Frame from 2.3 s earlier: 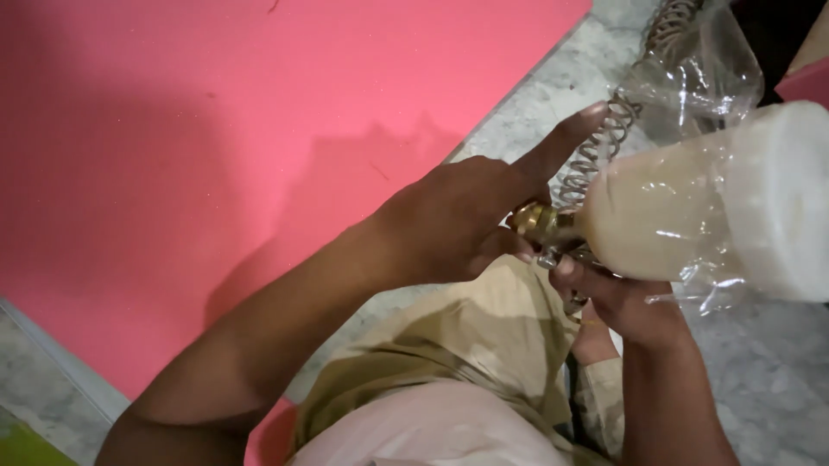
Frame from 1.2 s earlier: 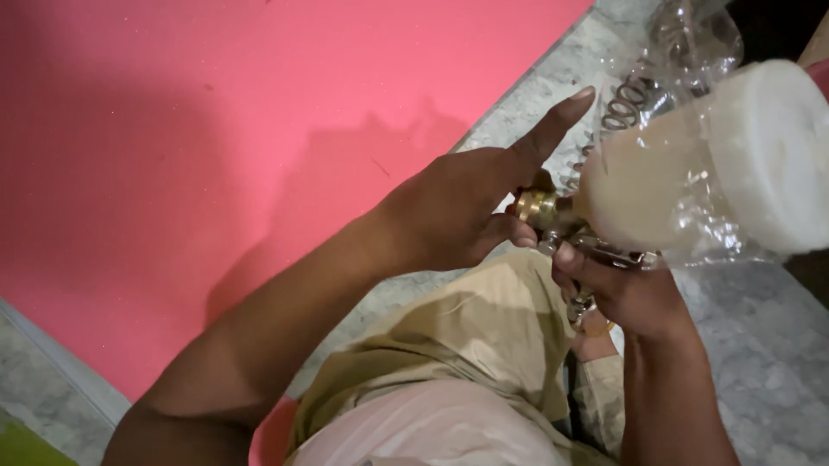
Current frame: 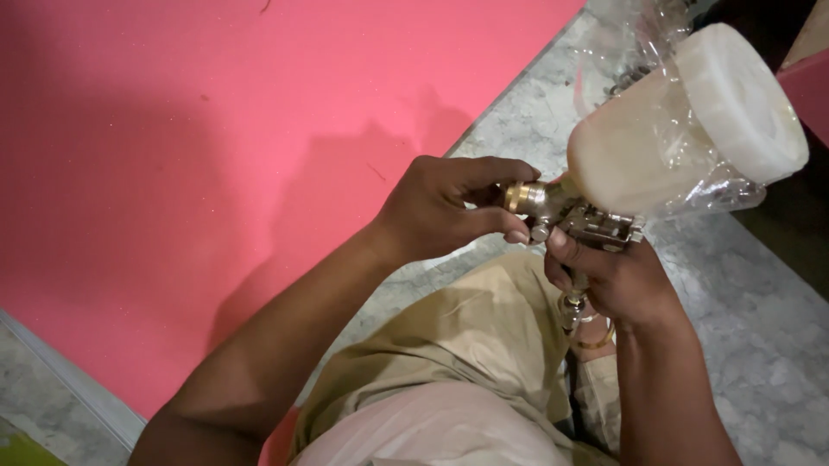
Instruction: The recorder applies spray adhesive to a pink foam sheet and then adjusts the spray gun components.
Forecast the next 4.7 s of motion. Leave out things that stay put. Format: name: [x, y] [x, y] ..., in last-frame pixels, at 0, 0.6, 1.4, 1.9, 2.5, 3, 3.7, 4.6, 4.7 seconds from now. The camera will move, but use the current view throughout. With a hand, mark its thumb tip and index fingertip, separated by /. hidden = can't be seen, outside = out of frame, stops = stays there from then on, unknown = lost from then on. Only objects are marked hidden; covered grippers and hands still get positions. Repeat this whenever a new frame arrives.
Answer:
spray gun with white cup and coiled air hose: [611, 185] [625, 182] [623, 187] [630, 182] [631, 183] [634, 186] [628, 188] [608, 189] [617, 190]
left hand: [517, 224]/[533, 175] [518, 213]/[536, 171] [529, 196]/[540, 153] [534, 217]/[544, 172] [530, 220]/[543, 179] [532, 220]/[549, 177] [530, 214]/[547, 153] [527, 186]/[530, 174] [531, 215]/[530, 165]
right hand: [549, 232]/[551, 192] [562, 229]/[561, 188] [559, 230]/[555, 191] [567, 228]/[571, 180] [569, 233]/[569, 188] [572, 233]/[568, 188] [564, 233]/[567, 196] [553, 229]/[551, 194] [556, 231]/[555, 200]

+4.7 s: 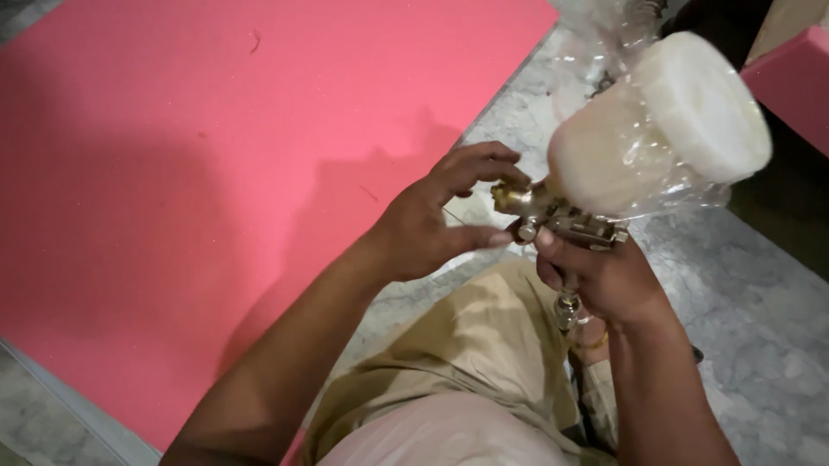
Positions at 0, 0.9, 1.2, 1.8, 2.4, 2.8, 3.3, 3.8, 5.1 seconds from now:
spray gun with white cup and coiled air hose: [592, 188] [587, 193] [585, 191] [573, 197] [588, 193] [589, 193] [587, 193] [582, 188] [576, 193]
left hand: [507, 219]/[505, 170] [503, 198]/[496, 183] [501, 199]/[505, 179] [503, 214]/[498, 170] [499, 222]/[505, 169] [492, 196]/[503, 180] [501, 216]/[511, 196] [495, 228]/[500, 170] [501, 226]/[516, 197]
right hand: [537, 232]/[535, 202] [533, 237]/[532, 196] [531, 237]/[528, 198] [525, 241]/[513, 218] [534, 240]/[522, 213] [534, 239]/[529, 200] [535, 238]/[530, 199] [532, 236]/[530, 199] [530, 247]/[512, 222]

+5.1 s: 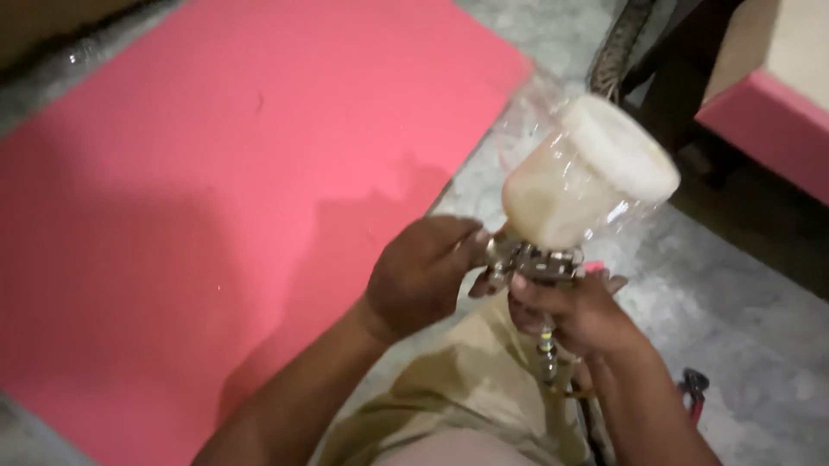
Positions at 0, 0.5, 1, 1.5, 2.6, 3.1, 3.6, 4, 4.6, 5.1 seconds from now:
spray gun with white cup and coiled air hose: [551, 224] [515, 245] [520, 236] [509, 243] [499, 220] [492, 231] [500, 209] [486, 218] [481, 231] [457, 250]
left hand: [482, 260]/[490, 233] [462, 267]/[474, 231] [472, 251]/[472, 226] [458, 249]/[456, 226] [345, 381]/[342, 365] [339, 383]/[336, 363] [333, 381]/[328, 362] [338, 369]/[334, 350] [403, 316]/[400, 304] [438, 284]/[439, 295]
right hand: [511, 278]/[495, 255] [490, 286]/[497, 294] [492, 272]/[477, 267] [485, 278]/[480, 286] [466, 267]/[476, 247] [458, 281]/[460, 255] [469, 258]/[475, 229] [457, 267]/[455, 243] [461, 289]/[460, 273] [467, 300]/[458, 284]

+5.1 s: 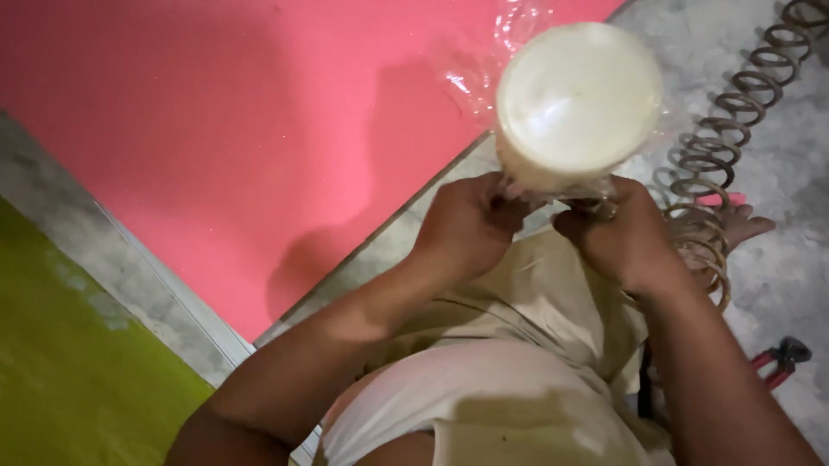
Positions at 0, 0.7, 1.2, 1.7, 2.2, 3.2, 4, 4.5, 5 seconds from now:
spray gun with white cup and coiled air hose: [563, 158] [598, 122] [579, 141] [570, 156] [579, 143] [572, 146] [599, 135] [593, 127] [569, 140]
left hand: [534, 192]/[530, 206] [493, 239]/[482, 207] [432, 264]/[417, 257] [416, 272]/[399, 269] [418, 270]/[398, 264] [426, 268]/[410, 260] stops
right hand: [560, 220]/[553, 199] [558, 188]/[554, 162] [550, 199]/[551, 184] [554, 214]/[554, 196] [549, 201]/[547, 182] [535, 198]/[539, 175] [532, 194]/[539, 154] [536, 189]/[542, 167] [531, 195]/[540, 186]

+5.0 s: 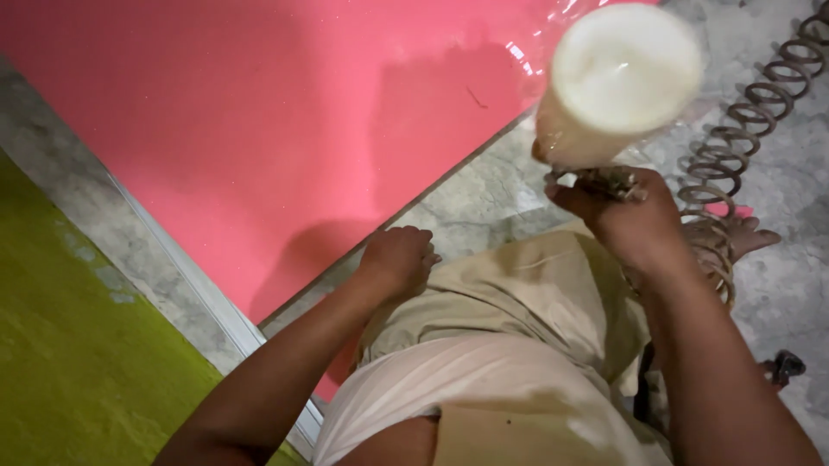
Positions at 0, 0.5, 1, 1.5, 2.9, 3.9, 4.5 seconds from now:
spray gun with white cup and coiled air hose: [596, 140] [657, 121] [756, 84] [827, 96] outside outside outside
left hand: [436, 260]/[421, 255] [432, 263]/[418, 255] [397, 247]/[390, 238] [343, 192]/[316, 161] [352, 172]/[322, 145] [340, 152]/[316, 142] [344, 152]/[319, 137]
right hand: [553, 192]/[562, 184] [596, 178]/[606, 158] [675, 144]/[691, 117] [708, 173]/[719, 141] outside outside outside

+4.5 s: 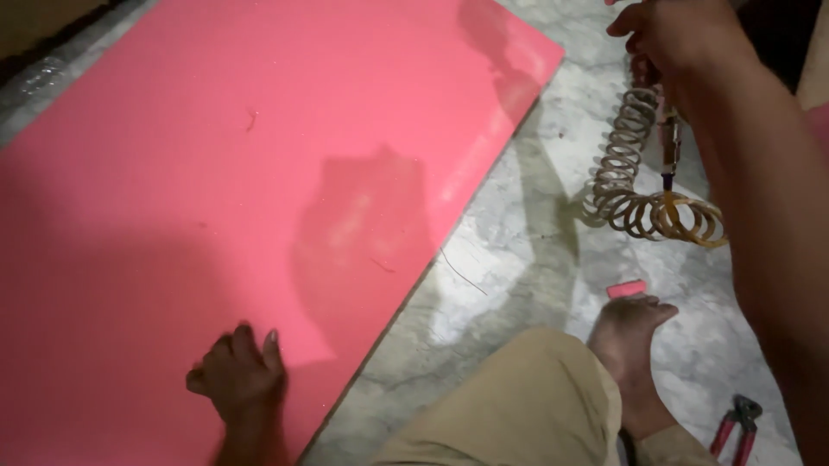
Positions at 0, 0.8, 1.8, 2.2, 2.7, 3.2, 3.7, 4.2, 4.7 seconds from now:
spray gun with white cup and coiled air hose: [668, 116] [577, 52] [522, 17] [500, 32] [492, 32] [438, 62] [449, 44] [413, 86] [296, 15]
left hand: [271, 333]/[243, 328] [277, 339]/[236, 330] [288, 342]/[244, 333] [290, 341]/[246, 332] [294, 341]/[249, 335] stops
right hand: [616, 24]/[621, 27] outside outside outside outside outside outside [297, 27]/[296, 19] [287, 54]/[297, 42]

